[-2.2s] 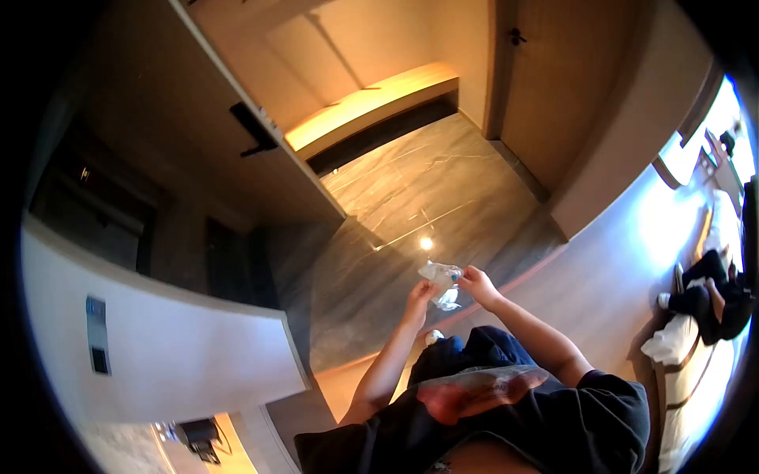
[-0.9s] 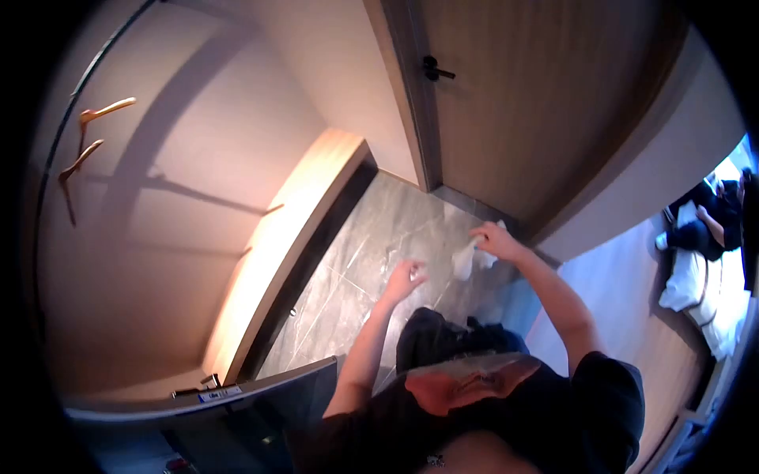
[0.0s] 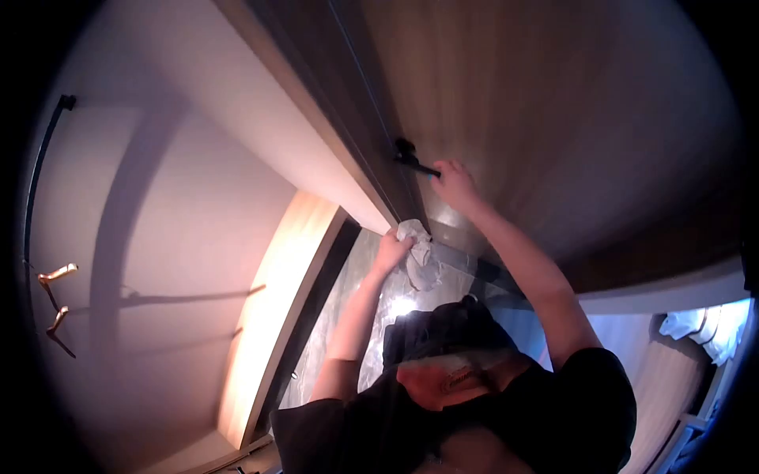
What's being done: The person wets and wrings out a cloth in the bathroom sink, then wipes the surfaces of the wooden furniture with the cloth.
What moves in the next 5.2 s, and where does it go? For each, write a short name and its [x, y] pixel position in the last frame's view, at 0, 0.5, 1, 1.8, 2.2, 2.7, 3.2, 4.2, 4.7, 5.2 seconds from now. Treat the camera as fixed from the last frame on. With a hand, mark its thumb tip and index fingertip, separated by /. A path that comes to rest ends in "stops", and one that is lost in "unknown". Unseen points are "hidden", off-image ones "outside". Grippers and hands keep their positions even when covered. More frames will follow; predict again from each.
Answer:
white cloth: [417, 254] [404, 195] [401, 193] [401, 196] [398, 195] [397, 196] [410, 182] [458, 144] [498, 111] [500, 61]
brown wooden door with black handle: [534, 130] [523, 102] [527, 110] [508, 77] [510, 60] [504, 54] [520, 41] [580, 55] [620, 49] [616, 50]
left hand: [413, 240]/[409, 231] [398, 161]/[403, 164] [402, 154]/[405, 172] [389, 148]/[400, 155] [384, 144]/[396, 157] [382, 144]/[392, 160] [400, 132]/[403, 144] [463, 114]/[465, 116] [500, 83]/[500, 87] [497, 51]/[502, 51]
right hand: [435, 175]/[441, 162] [402, 169]/[413, 166] [408, 170]/[415, 165] [395, 155]/[405, 154] [390, 153]/[400, 152] [385, 150]/[397, 153] [402, 140]/[414, 141] [455, 99]/[455, 97] [499, 76]/[505, 81] [512, 64]/[525, 64]

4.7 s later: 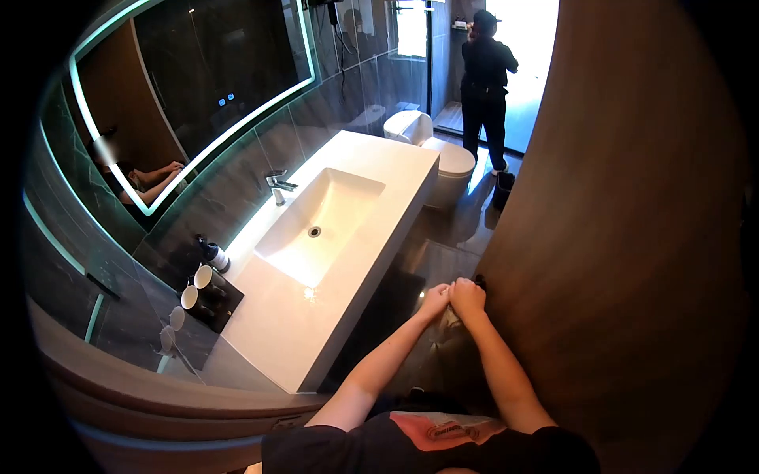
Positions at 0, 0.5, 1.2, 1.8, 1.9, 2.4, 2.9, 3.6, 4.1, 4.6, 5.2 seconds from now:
white cloth: [447, 327] [455, 258] [331, 198] [301, 203] [303, 200] [311, 207] [312, 201] [302, 237] [308, 186] [307, 205] [312, 193]
brown wooden door with black handle: [617, 249] [609, 250] [531, 154] hidden hidden hidden hidden hidden hidden hidden hidden
left hand: [452, 290]/[452, 292] [453, 245]/[458, 242] [324, 194]/[322, 192] [291, 208]/[293, 205] [292, 205]/[295, 201] [301, 211]/[305, 208] [302, 195]/[304, 197] [286, 239]/[278, 240] [305, 189]/[310, 195] [294, 202]/[294, 202] [300, 197]/[298, 198]
right hand: [452, 284]/[459, 290] [470, 263]/[485, 259] [335, 183]/[337, 186] [283, 171]/[275, 168] [281, 170]/[276, 169] [278, 168]/[273, 169] [318, 198]/[317, 202] [308, 173]/[308, 180] [319, 168]/[318, 168] [309, 199]/[308, 204] [314, 178]/[318, 181]

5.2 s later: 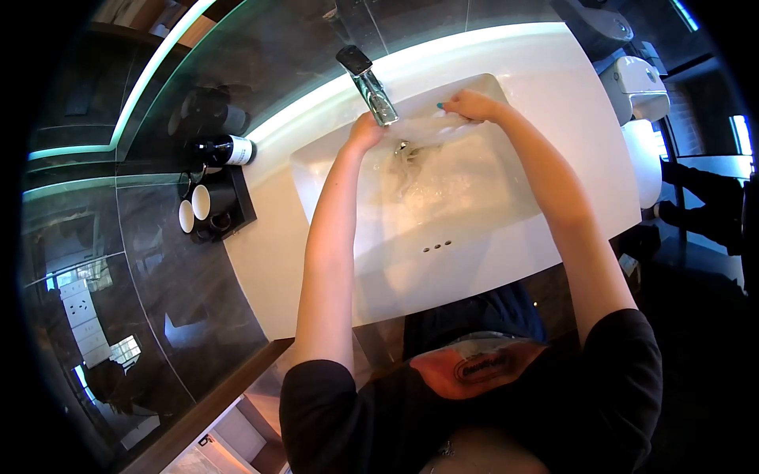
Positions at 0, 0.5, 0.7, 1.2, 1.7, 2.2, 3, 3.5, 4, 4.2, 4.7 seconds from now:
white cloth: [422, 130] [429, 122] [425, 140] [445, 113] [452, 127] [431, 126] [413, 130] [414, 118] [398, 138] [416, 131] [404, 129]
left hand: [396, 122]/[394, 116] [403, 114]/[401, 113] [413, 116]/[410, 110] [426, 135]/[421, 134] [419, 149]/[412, 132] [384, 128]/[387, 119] [388, 116]/[397, 116] [355, 125]/[366, 125] [387, 132]/[389, 129] [402, 119]/[406, 119] [394, 118]/[400, 119]
right hand: [444, 111]/[450, 112] [454, 94]/[446, 94] [423, 123]/[423, 126] [460, 77]/[442, 76] [436, 98]/[435, 106] [480, 121]/[474, 129] [422, 117]/[416, 127] [454, 107]/[450, 110] [407, 121]/[397, 119] [432, 115]/[425, 115] [389, 136]/[394, 136]

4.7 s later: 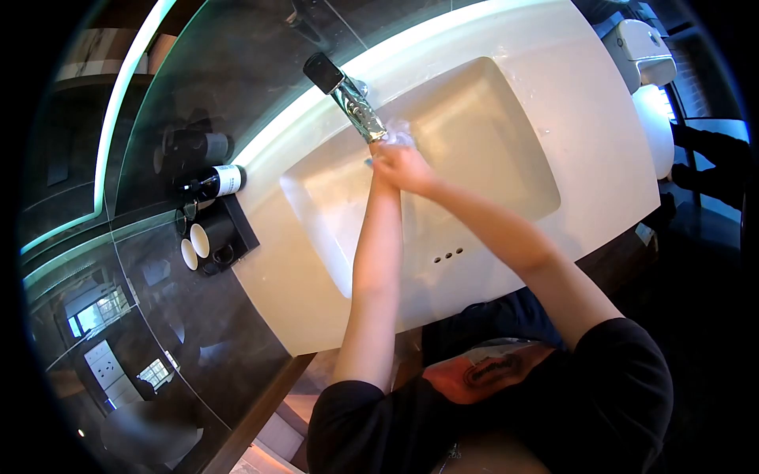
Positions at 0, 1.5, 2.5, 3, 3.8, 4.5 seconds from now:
white cloth: [397, 134] [403, 147] [415, 130] [404, 134] [368, 170] [428, 139]
left hand: [384, 122]/[392, 122] [373, 145]/[384, 132] [382, 108]/[394, 114] [350, 141]/[354, 137] [338, 184]/[351, 168] [367, 137]/[387, 122]
right hand: [381, 148]/[387, 145] [423, 134]/[412, 143] [435, 121]/[421, 126] [438, 130]/[425, 126] [385, 128]/[380, 130] [464, 116]/[456, 120]

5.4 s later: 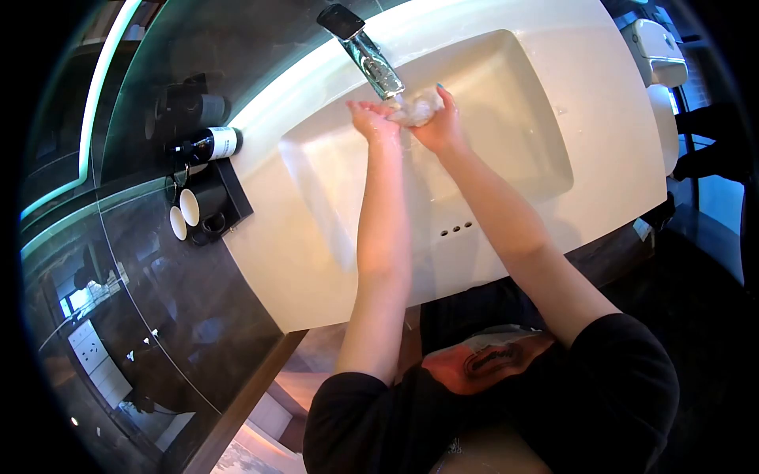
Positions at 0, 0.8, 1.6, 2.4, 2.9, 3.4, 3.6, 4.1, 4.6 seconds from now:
white cloth: [415, 110] [374, 133] [420, 112] [417, 184] [450, 191] [480, 144] [496, 166] [510, 171] [511, 151]
left hand: [344, 103]/[363, 104] [343, 148]/[354, 132] [371, 101]/[390, 89] [339, 204]/[366, 194] [389, 196]/[411, 206] [477, 184]/[471, 175] [526, 186]/[515, 180] [521, 180]/[503, 183] [519, 160]/[513, 171]
right hand: [440, 89]/[418, 89] [387, 87]/[377, 90] [421, 62]/[412, 28] [424, 146]/[419, 145] [463, 146]/[468, 156] [488, 124]/[481, 102] [487, 136]/[479, 108] [504, 116]/[517, 129] [511, 112]/[521, 125]

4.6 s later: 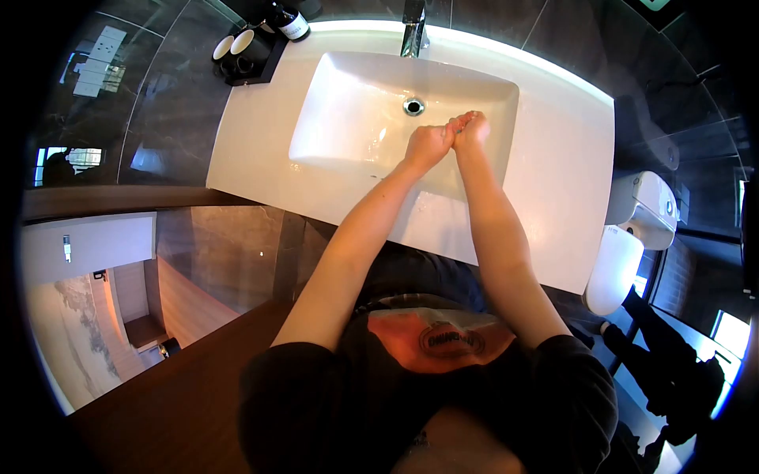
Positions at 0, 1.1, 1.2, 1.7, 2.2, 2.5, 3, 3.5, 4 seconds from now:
white cloth: [454, 128] [444, 140] [443, 138] [388, 120] [256, 213] [229, 329] [263, 379] [252, 373] [253, 368]
brown wooden door with black handle: [178, 397] [178, 397] [178, 397] [178, 397] [178, 397] [178, 397] [178, 397] [216, 414] [244, 405]
left hand: [453, 126]/[447, 140] [445, 149]/[423, 155] [445, 147]/[426, 153] [382, 141]/[356, 125] [237, 259]/[228, 255] [230, 348]/[224, 345] [275, 395]/[277, 396] [277, 387]/[284, 386] [281, 369]/[288, 366]
right hand: [472, 112]/[472, 120] [473, 120]/[475, 128] [474, 118]/[473, 127] [403, 117]/[388, 112] [248, 195]/[246, 208] [213, 322]/[218, 329] [257, 389]/[265, 389] [256, 384]/[263, 387] [254, 372]/[267, 380]

